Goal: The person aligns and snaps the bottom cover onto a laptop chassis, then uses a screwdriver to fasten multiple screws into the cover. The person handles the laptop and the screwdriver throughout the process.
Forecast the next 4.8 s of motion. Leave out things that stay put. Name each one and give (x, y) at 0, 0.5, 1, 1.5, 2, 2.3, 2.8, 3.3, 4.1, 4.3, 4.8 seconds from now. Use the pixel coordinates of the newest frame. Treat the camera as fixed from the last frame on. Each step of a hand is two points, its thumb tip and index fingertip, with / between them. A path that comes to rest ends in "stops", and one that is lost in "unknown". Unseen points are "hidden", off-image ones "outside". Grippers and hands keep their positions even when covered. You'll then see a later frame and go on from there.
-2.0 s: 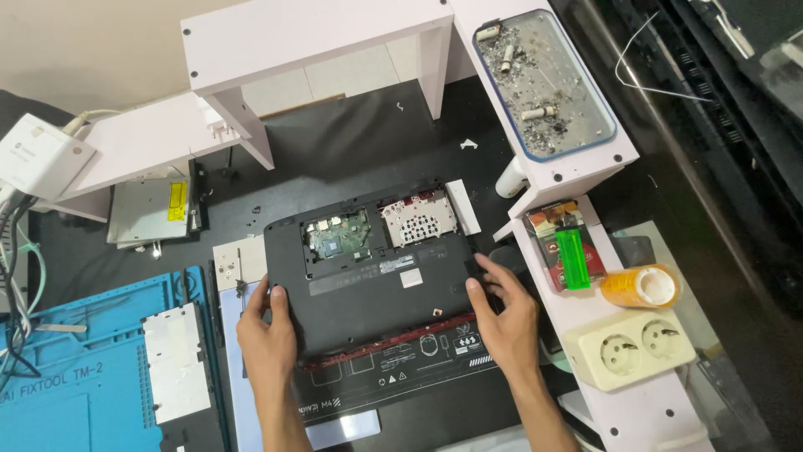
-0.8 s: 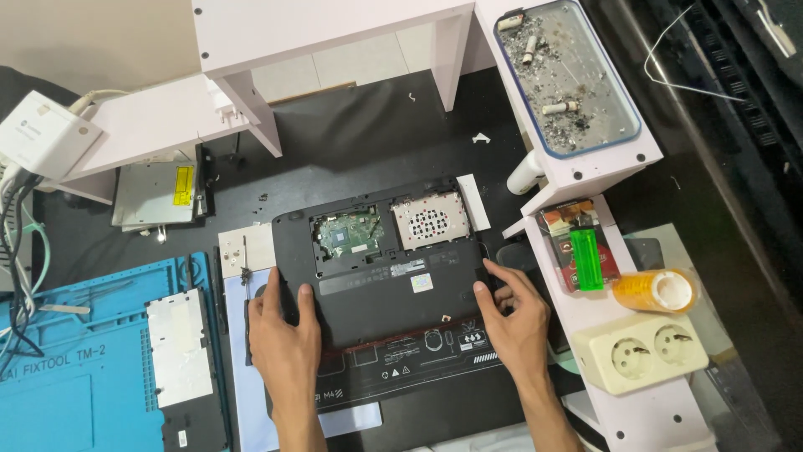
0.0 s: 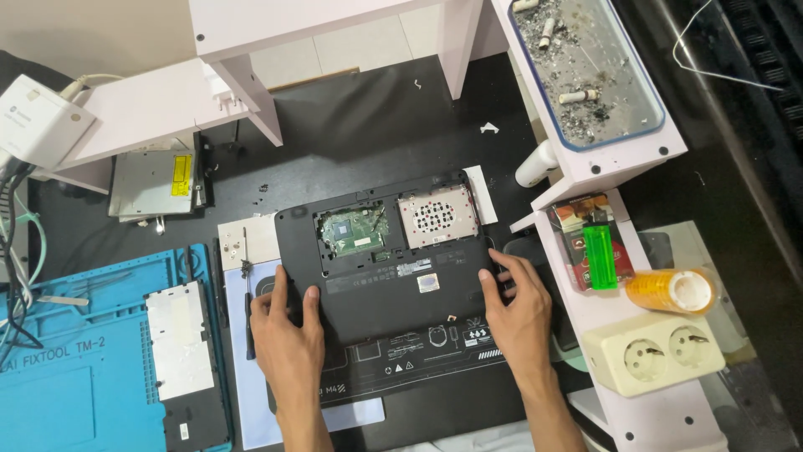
black and red laptop body: (385, 261) (386, 260) (378, 267) (388, 314) (386, 333) (369, 347) (403, 358) (404, 356) (405, 361) stops
left hand: (313, 291)/(278, 269) (310, 265)/(273, 255) (266, 265)/(272, 271) (215, 344)/(249, 297) (215, 369)/(249, 328) (217, 400)/(242, 336) (255, 412)/(259, 365) (241, 414)/(271, 360) (197, 411)/(263, 367) (179, 416)/(270, 367) (191, 398)/(271, 372)
right hand: (483, 275)/(492, 251) (461, 237)/(488, 213) (485, 223)/(488, 222) (551, 247)/(516, 251) (567, 276)/(533, 271) (525, 289)/(515, 285) (298, 410)/(311, 358) (298, 407)/(310, 361) (294, 415)/(306, 365) stops

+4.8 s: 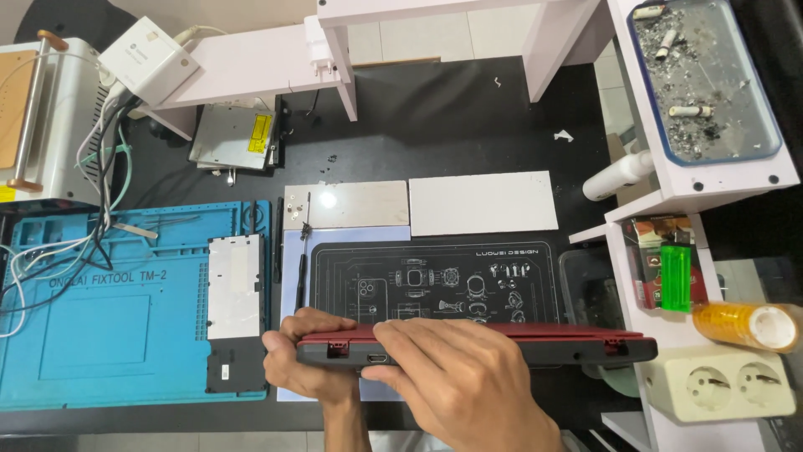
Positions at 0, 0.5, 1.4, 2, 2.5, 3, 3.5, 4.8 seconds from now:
black and red laptop body: (477, 345) (476, 346) (481, 346) (482, 344) (476, 342) (472, 343) (473, 344) (447, 344)
left hand: (265, 339)/(332, 333) (260, 353)/(324, 335) (300, 326)/(336, 334) (324, 324)/(356, 344) (288, 365)/(328, 327) (317, 374)/(326, 337) (331, 365)/(327, 334) (289, 347)/(304, 324)
right hand: (370, 373)/(387, 331) (372, 379)/(386, 335) (374, 382)/(389, 338) (379, 377)/(385, 346) (416, 372)/(426, 335) (486, 364)/(494, 337) (485, 363)/(493, 330) (614, 333)/(591, 317)

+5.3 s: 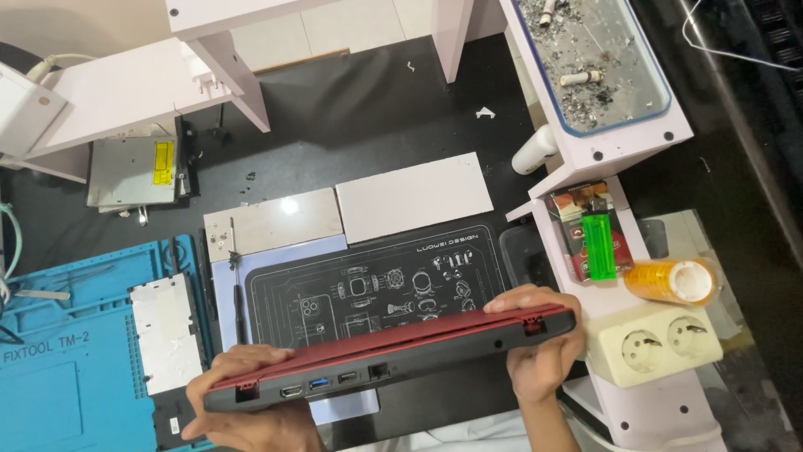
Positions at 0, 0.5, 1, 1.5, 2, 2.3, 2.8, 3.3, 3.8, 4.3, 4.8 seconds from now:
black and red laptop body: (393, 359) (394, 344) (399, 342) (397, 318) (391, 299) (389, 289) (378, 284) (383, 302) (396, 325) (395, 321) (391, 315)
left hand: (188, 429)/(249, 368) (200, 394)/(270, 353) (223, 387)/(274, 352) (242, 375)/(276, 345) (240, 358)/(286, 327) (243, 345)/(296, 327) (243, 308)/(252, 300) (309, 384)/(281, 340) (310, 400)/(266, 364) (297, 380)/(273, 351) (264, 375)/(258, 347)
right hand: (553, 321)/(529, 302) (558, 316)/(525, 293) (549, 304)/(507, 299) (552, 305)/(522, 266) (538, 288)/(507, 268) (528, 272)/(503, 290) (475, 263)/(482, 242) (507, 301)/(486, 238) (574, 279)/(505, 260) (563, 284)/(518, 272) (314, 390)/(312, 338)

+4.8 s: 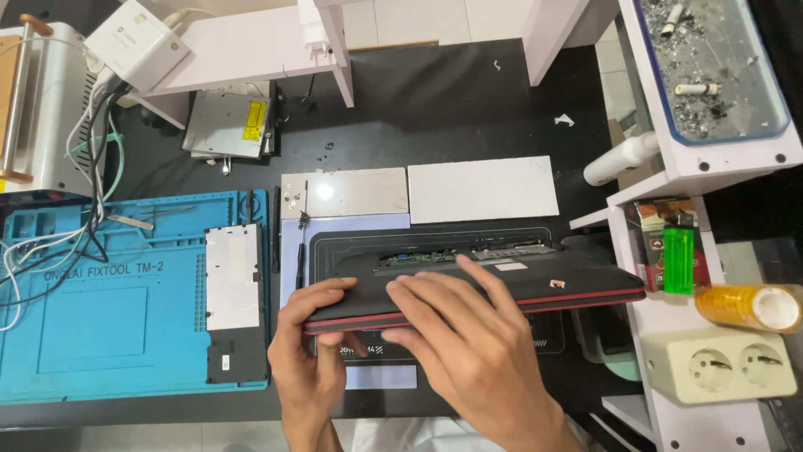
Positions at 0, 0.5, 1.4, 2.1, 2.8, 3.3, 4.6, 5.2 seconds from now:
black and red laptop body: (467, 284) (467, 279) (464, 275) (467, 274) (463, 270) (463, 268) (469, 268) (471, 273)
left hand: (339, 318)/(333, 294) (326, 312)/(337, 288) (318, 305)/(319, 286) (324, 309)/(315, 284) (313, 322)/(311, 302) (318, 314)/(319, 294) (344, 296)/(331, 281) (433, 296)/(425, 265)
right hand: (390, 336)/(399, 288) (388, 318)/(390, 281) (340, 312)/(340, 278) (335, 309)/(337, 277) (326, 313)/(327, 280) (332, 315)/(329, 287) (367, 302)/(371, 268) (494, 296)/(501, 267)

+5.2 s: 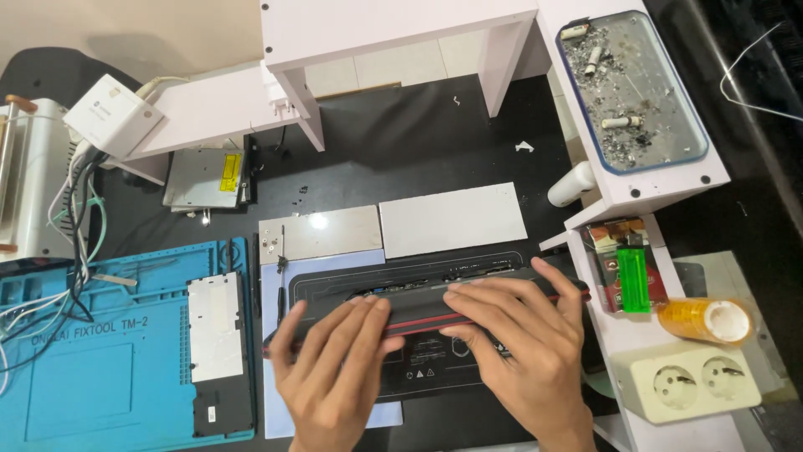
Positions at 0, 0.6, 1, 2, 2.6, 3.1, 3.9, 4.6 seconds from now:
black and red laptop body: (427, 305) (432, 308) (427, 310) (440, 368) (398, 332) (408, 295) (407, 279) (406, 281)
left hand: (393, 331)/(381, 301) (415, 334)/(402, 304) (434, 331)/(417, 301) (279, 428)/(274, 382) (306, 374)/(288, 349) (332, 319)/(305, 302) (355, 317)/(309, 295) (337, 311)/(307, 300)
right hand: (451, 326)/(452, 298) (562, 308)/(553, 275) (560, 314)/(541, 288) (573, 369)/(551, 293) (507, 346)/(504, 307) (500, 311)/(511, 283) (487, 305)/(507, 272) (488, 303)/(505, 275)

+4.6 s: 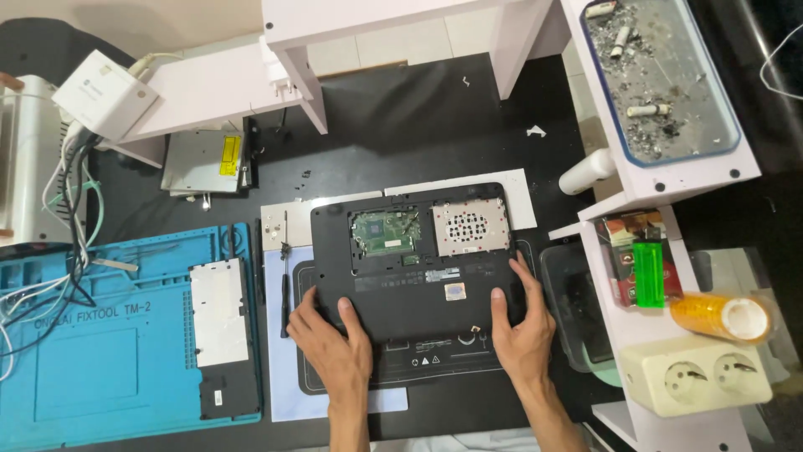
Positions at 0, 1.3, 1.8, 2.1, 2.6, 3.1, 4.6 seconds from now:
black access panel with silver foil lining: (223, 338) (214, 331) (190, 301) (431, 235) (426, 210) (430, 216) (435, 209)
left hand: (343, 299)/(312, 287) (248, 351)/(179, 362) (203, 360)/(178, 368) (382, 284)/(386, 275) (361, 207)/(352, 189) (355, 199)/(361, 192) (356, 206)/(359, 202)
right hand: (498, 291)/(516, 262) (490, 288)/(506, 259) (495, 284)/(496, 263) (505, 215)/(471, 201) (495, 204)/(490, 183) (494, 192)/(499, 179) (495, 197)/(506, 164)

